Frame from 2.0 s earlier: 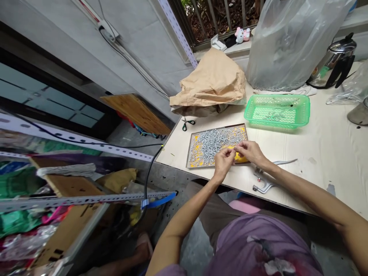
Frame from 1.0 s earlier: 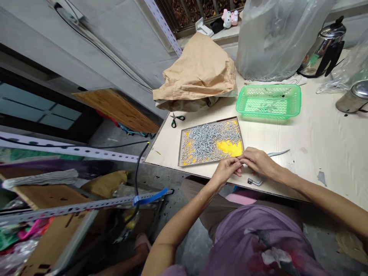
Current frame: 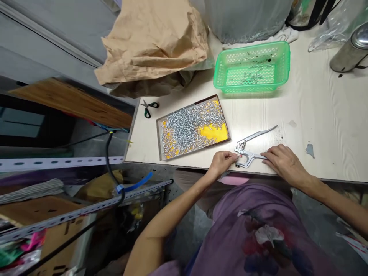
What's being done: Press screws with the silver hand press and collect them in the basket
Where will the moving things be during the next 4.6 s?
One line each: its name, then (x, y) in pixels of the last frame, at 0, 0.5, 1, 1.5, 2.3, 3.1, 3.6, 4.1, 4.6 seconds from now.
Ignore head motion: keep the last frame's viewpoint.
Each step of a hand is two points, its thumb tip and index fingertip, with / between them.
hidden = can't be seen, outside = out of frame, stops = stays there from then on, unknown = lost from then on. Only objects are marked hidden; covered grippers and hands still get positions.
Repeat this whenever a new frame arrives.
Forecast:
silver hand press: (250, 155) (250, 155) (249, 158) (249, 158) (248, 157) (261, 153) (260, 150) (246, 153) (245, 151)
left hand: (240, 156)/(238, 160) (242, 158)/(237, 164) (240, 164)/(238, 167) (244, 164)/(239, 167) (240, 164)/(236, 168) (259, 160)/(262, 143) (259, 153)/(257, 151) (274, 173)/(274, 157) (279, 182)/(276, 166)
right hand: (264, 159)/(261, 157) (265, 158)/(264, 161) (267, 157)/(265, 161) (270, 158)/(265, 162) (261, 158)/(259, 138) (269, 159)/(266, 149) (264, 148)/(267, 153) (267, 142)/(265, 139) (241, 158)/(241, 159)

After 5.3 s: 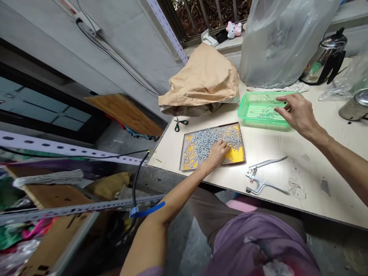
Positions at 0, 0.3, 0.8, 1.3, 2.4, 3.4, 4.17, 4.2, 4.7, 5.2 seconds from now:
silver hand press: (260, 179) (260, 179) (259, 180) (259, 180) (258, 180) (271, 177) (259, 175) (259, 175) (262, 176) (260, 179)
left hand: (227, 147)/(228, 150) (229, 151)/(229, 155) (251, 182)/(247, 184) (252, 185)/(248, 187) (248, 188)/(246, 189) (276, 181)/(274, 176) (281, 195)/(287, 185) (282, 197)/(287, 187) (273, 216)/(278, 217) (228, 147)/(230, 152)
right hand: (276, 104)/(272, 102) (269, 172)/(268, 174) (274, 186)/(273, 190) (278, 188)/(273, 192) (272, 184)/(268, 166) (279, 178)/(280, 178) (283, 164)/(281, 162) (283, 161)/(282, 161) (251, 187)/(254, 189) (266, 130)/(263, 130)

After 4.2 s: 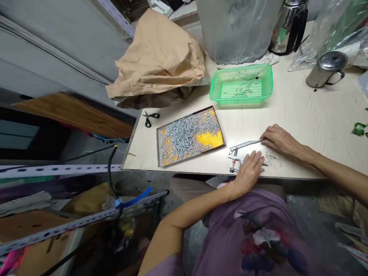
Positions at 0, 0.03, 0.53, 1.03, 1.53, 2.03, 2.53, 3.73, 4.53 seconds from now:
small silver screw: hidden hidden hidden hidden hidden hidden (228, 150) (233, 167) (234, 167)
left hand: (261, 168)/(266, 158) (262, 170)/(266, 160) (255, 188)/(260, 188) (206, 134)/(209, 138) (210, 138)/(209, 139) (209, 143)/(206, 144) (227, 151)/(227, 153) (236, 168)/(231, 172) (235, 165)/(233, 163)
right hand: (260, 139)/(259, 139) (260, 137)/(260, 138) (233, 167)/(236, 169) (235, 107)/(234, 108) (248, 129)/(244, 130) (253, 150)/(250, 152) (250, 161)/(248, 160) (249, 164)/(243, 138) (253, 159)/(242, 146)

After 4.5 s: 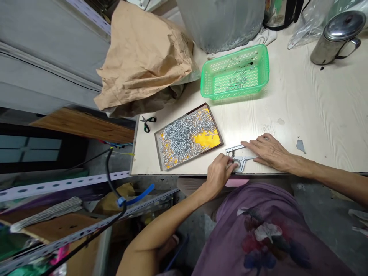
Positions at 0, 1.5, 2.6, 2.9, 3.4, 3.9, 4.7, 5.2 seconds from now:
silver hand press: (240, 156) (241, 148) (239, 158) (239, 158) (239, 157) (240, 157) (239, 157) (247, 154)
small silver screw: hidden hidden hidden hidden (218, 153) (233, 164) (233, 165) hidden
left hand: (235, 163)/(233, 161) (257, 152)/(256, 140) (205, 140)/(209, 140) (214, 134)/(213, 137) (217, 155)/(218, 155) (234, 166)/(231, 168) (234, 166)/(231, 170) (250, 160)/(253, 144)
right hand: (254, 156)/(241, 144) (258, 150)/(254, 138) (224, 133)/(223, 136) (233, 67)/(233, 63) (249, 158)/(251, 159) (249, 158)/(253, 161) (251, 158)/(242, 138) (254, 160)/(246, 139)

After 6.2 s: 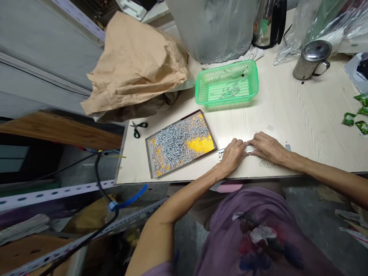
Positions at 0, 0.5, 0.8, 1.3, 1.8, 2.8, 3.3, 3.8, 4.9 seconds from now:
silver hand press: (243, 150) (233, 155) (232, 153) (229, 158) (229, 158) (233, 157) (233, 157) (233, 156) (243, 150)
left hand: (249, 151)/(246, 148) (259, 168)/(260, 156) (260, 181)/(263, 171) (199, 141)/(202, 141) (201, 139)/(202, 141) (228, 163)/(226, 167) (230, 165)/(226, 169) (226, 162)/(226, 164) (247, 151)/(245, 151)
right hand: (248, 150)/(249, 145) (246, 129)/(247, 130) (226, 164)/(225, 164) (220, 128)/(217, 130) (229, 129)/(227, 130) (245, 157)/(248, 160) (246, 161)/(238, 137) (245, 155)/(244, 147) (249, 147)/(251, 149)

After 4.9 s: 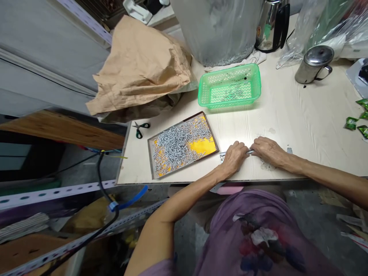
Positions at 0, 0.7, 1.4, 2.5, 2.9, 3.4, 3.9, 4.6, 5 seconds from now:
silver hand press: (245, 153) (234, 160) (231, 165) (235, 163) (235, 163) (235, 164) (235, 163) (249, 158) (248, 157)
left hand: (248, 153)/(246, 153) (268, 177)/(264, 159) (201, 140)/(203, 141) (231, 168)/(226, 171) (232, 170)/(227, 173) (232, 172)/(229, 176) (229, 169)/(226, 173) (251, 164)/(251, 154) (250, 158)/(247, 157)
right hand: (250, 150)/(253, 152) (242, 135)/(243, 136) (220, 139)/(221, 141) (247, 162)/(246, 164) (250, 162)/(247, 164) (248, 168)/(240, 147) (249, 163)/(246, 153) (255, 161)/(255, 156) (253, 155)/(254, 155)

